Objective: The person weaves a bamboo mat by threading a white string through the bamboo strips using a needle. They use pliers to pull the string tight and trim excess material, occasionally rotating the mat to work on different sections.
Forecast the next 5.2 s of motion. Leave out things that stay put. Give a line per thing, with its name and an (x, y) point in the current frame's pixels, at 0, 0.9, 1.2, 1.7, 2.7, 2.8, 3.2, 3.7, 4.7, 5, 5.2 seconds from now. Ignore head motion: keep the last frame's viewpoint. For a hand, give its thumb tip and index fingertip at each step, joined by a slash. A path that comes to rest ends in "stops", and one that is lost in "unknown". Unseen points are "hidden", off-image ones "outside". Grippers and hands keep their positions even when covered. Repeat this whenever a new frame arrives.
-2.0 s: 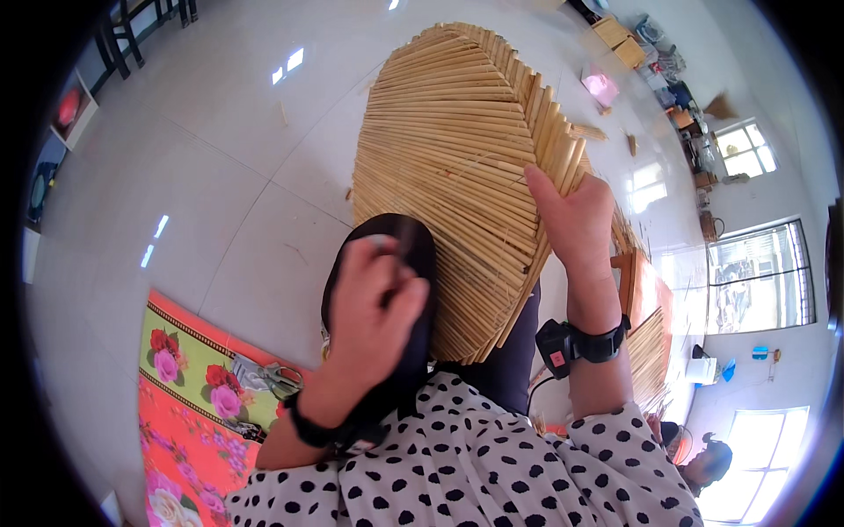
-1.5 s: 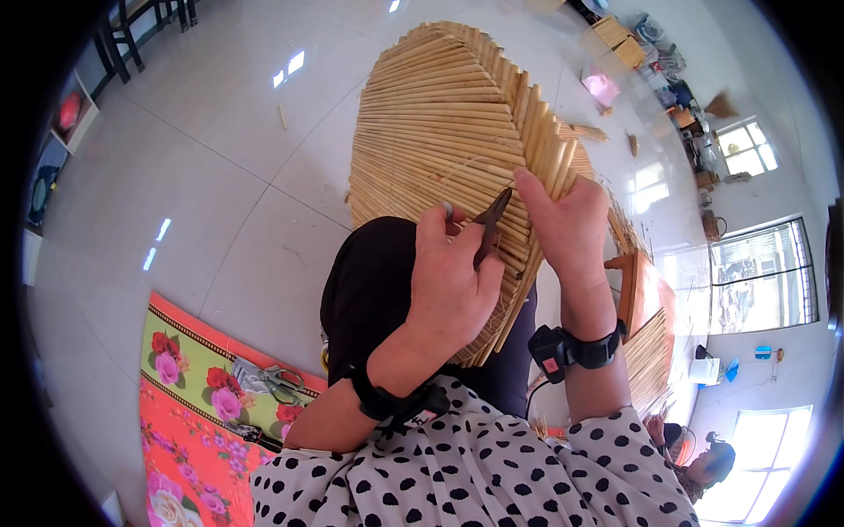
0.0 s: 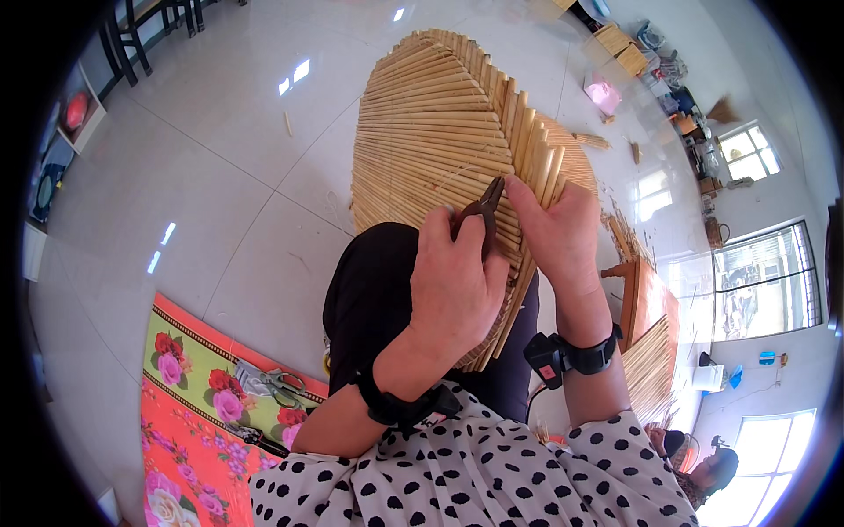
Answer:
round woven bamboo mat: (455, 178) (456, 179) (457, 180) (455, 178) (458, 199) (465, 192) (456, 192) (463, 176) (472, 187) (467, 201) (469, 206)
dark metal pliers: (484, 211) (486, 219) (488, 218) (486, 221) (244, 389) (251, 393) hidden hidden hidden hidden hidden
long sewing needle: hidden hidden hidden hidden hidden hidden hidden (496, 202) (329, 273) (375, 297) (372, 301)
white string: hidden hidden hidden hidden (495, 193) (501, 179) (479, 215) (505, 200) (422, 216) (421, 251) (420, 228)
left hand: (490, 247)/(479, 234) (497, 252)/(483, 243) (497, 249)/(483, 240) (496, 260)/(485, 248) (254, 403)/(248, 404) (258, 409)/(249, 401) (275, 255)/(274, 240) (487, 212)/(482, 205) (296, 245)/(303, 255) (359, 248)/(368, 253) (338, 255)/(340, 244)
right hand: (510, 177)/(523, 191) (510, 177)/(521, 194) (508, 179)/(521, 195) (510, 180)/(522, 196) (521, 164)/(544, 165) (529, 166)/(561, 177) (515, 183)/(530, 195) (528, 191)/(540, 194) (526, 197)/(538, 200) (530, 196)/(543, 198) (535, 192)/(549, 193)

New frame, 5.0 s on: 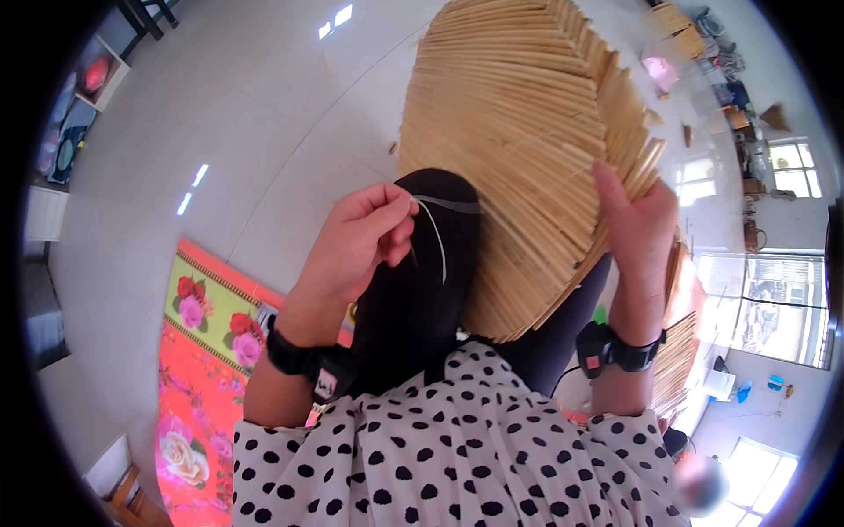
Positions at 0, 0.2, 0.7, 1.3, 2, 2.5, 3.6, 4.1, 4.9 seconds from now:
round woven bamboo mat: (524, 158) (525, 163) (527, 162) (528, 163) (534, 128) (532, 125) (544, 142) (540, 148) (539, 149)
long sewing needle: (413, 253) (408, 256) (404, 257) (410, 233) (581, 170) (579, 171) (533, 138) (421, 110) (237, 184)
white string: (468, 207) (469, 181) (483, 191) (493, 232) (588, 200) (589, 200) (565, 173) (527, 153) (462, 207)
left hand: (400, 198)/(409, 204) (375, 203)/(378, 191) (394, 254)/(400, 241) (405, 218)/(396, 210) (576, 184)/(564, 178) (574, 184)/(562, 176) (527, 143)/(520, 141) (396, 124)/(403, 117) (255, 208)/(256, 218)
right hand: (594, 163)/(605, 168) (600, 160)/(611, 163) (603, 159)/(612, 162) (597, 196)/(605, 190) (620, 203)/(616, 194) (621, 203)/(617, 190) (615, 215)/(606, 201) (594, 199)/(596, 196) (596, 185)/(602, 193)

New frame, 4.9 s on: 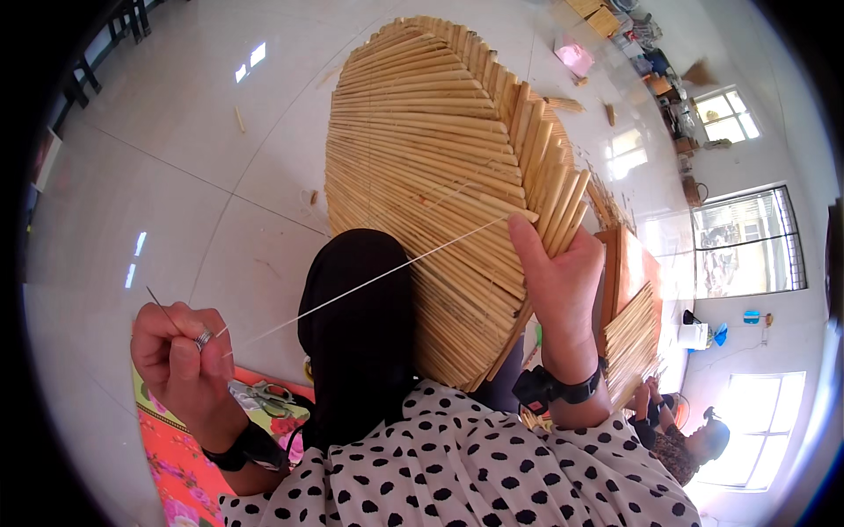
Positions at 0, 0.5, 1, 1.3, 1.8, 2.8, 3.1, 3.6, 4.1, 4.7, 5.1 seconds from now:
round woven bamboo mat: (448, 191) (449, 192) (441, 189) (443, 190) (444, 186) (440, 181) (400, 196) (283, 268) (284, 294) (281, 302) (280, 305)
long sewing needle: (161, 307) (170, 312) (414, 256) (480, 238) (481, 234) (477, 230) (419, 255) hidden hidden hidden hidden
white string: (376, 279) (380, 281) (455, 233) (495, 226) (497, 224) (490, 223) (435, 248) hidden hidden hidden hidden
left hand: (184, 326)/(187, 338) (183, 330)/(196, 328) (368, 277)/(372, 262) (436, 259)/(451, 242) (435, 257)/(453, 238) (413, 265)/(436, 245) (365, 277)/(383, 261) (256, 395)/(257, 382) (243, 430)/(230, 420) (239, 458)/(205, 442) (245, 466)/(207, 448)
right hand: (514, 219)/(523, 221) (526, 214)/(531, 222) (511, 242)/(519, 234) (511, 238)/(521, 237) (504, 240)/(518, 241) (491, 243)/(512, 246) (441, 267)/(469, 248) (355, 401)/(348, 338) (366, 423)/(345, 381) (369, 438)/(338, 393) (368, 437)/(331, 392)

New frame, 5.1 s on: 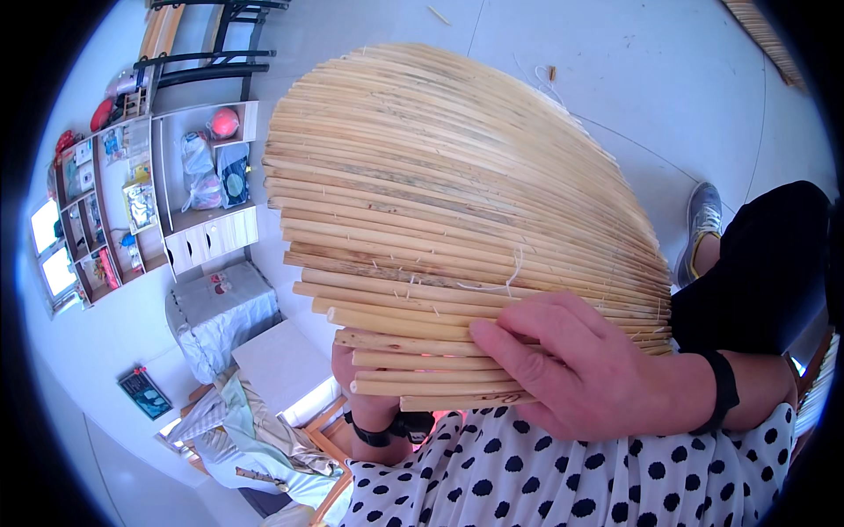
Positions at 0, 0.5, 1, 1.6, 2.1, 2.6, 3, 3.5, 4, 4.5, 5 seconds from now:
round woven bamboo mat: (459, 224) (451, 227) (445, 228) (441, 228) (442, 226) (445, 226) (447, 225) (446, 225) (448, 224) (450, 223) (449, 184)
left hand: (423, 357)/(396, 335) (428, 363)/(404, 342) (434, 358)/(413, 340) (427, 345)/(412, 327) (432, 350)/(416, 330) (424, 352)/(409, 332) (429, 351)/(409, 329) (423, 346)/(400, 320) (427, 347)/(403, 322) (419, 342)/(405, 322) (444, 285)/(443, 270)
right hand: (521, 384)/(490, 333) (520, 378)/(490, 338) (526, 389)/(488, 320) (532, 373)/(488, 315) (535, 376)/(487, 315) (528, 372)/(488, 316) (533, 372)/(494, 315) (533, 374)/(482, 311) (539, 374)/(492, 315) (539, 373)/(494, 316) (566, 334)/(532, 247)

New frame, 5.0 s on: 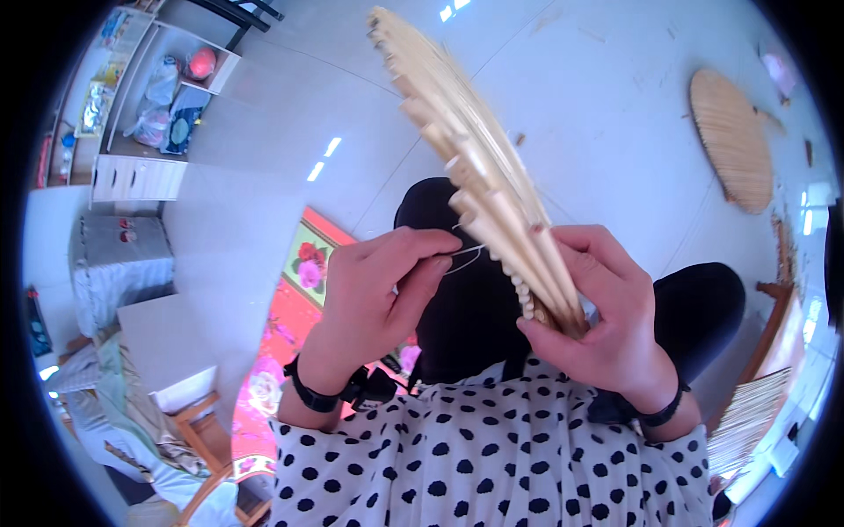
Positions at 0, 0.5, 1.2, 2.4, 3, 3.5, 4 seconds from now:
round woven bamboo mat: (481, 178) (552, 155) (561, 127) (589, 120) (600, 155) (620, 146) (592, 130)
long sewing needle: (467, 249) (564, 210) (576, 189) (332, 137) (225, 282) hidden hidden
white string: (462, 265) (577, 202) (601, 175) (501, 187) (470, 215) hidden hidden
left hand: (437, 262)/(446, 246) (538, 227)/(540, 216) (563, 202)/(556, 193) (334, 198)/(351, 192) (200, 277)/(218, 255) unknown
right hand: (536, 320)/(535, 241) (582, 223)/(624, 208) (631, 171)/(662, 182) (662, 111)/(684, 129) (681, 177)/(697, 194) (627, 191)/(656, 206) (591, 221)/(623, 227)

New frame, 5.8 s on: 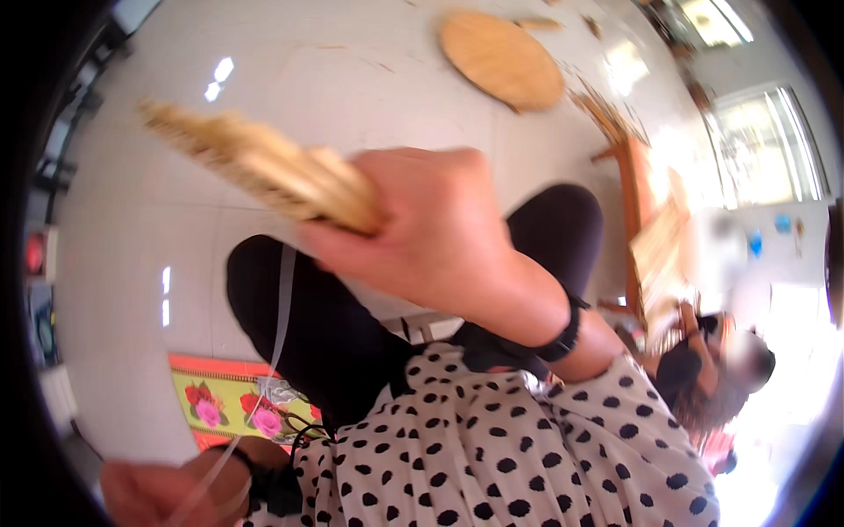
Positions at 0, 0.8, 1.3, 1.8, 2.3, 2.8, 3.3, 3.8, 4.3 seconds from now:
round woven bamboo mat: (283, 178) (302, 170) (301, 168) (307, 165) (303, 167) (303, 169) (297, 179) (237, 238) (237, 258)
long sewing needle: hidden (344, 222) (350, 219) (356, 215) (353, 224) (351, 229) (338, 240) (296, 309) hidden
white string: (280, 336) (335, 214) (340, 212) (310, 194) (307, 200) (345, 224) (339, 232) (272, 280) hidden
left hand: outside/(151, 509) (323, 268)/(321, 246) (330, 267)/(329, 246) (335, 267)/(337, 245) (335, 280)/(334, 260) (334, 284)/(333, 264) (317, 289)/(317, 271) (277, 344)/(279, 326) (261, 386)/(259, 374)
right hand: (321, 225)/(365, 210) (399, 176)/(429, 169) (403, 183)/(422, 165) (408, 189)/(426, 167) (407, 199)/(422, 171) (408, 203)/(428, 176) (388, 226)/(421, 199) (336, 293)/(324, 252) (354, 376)/(319, 312)

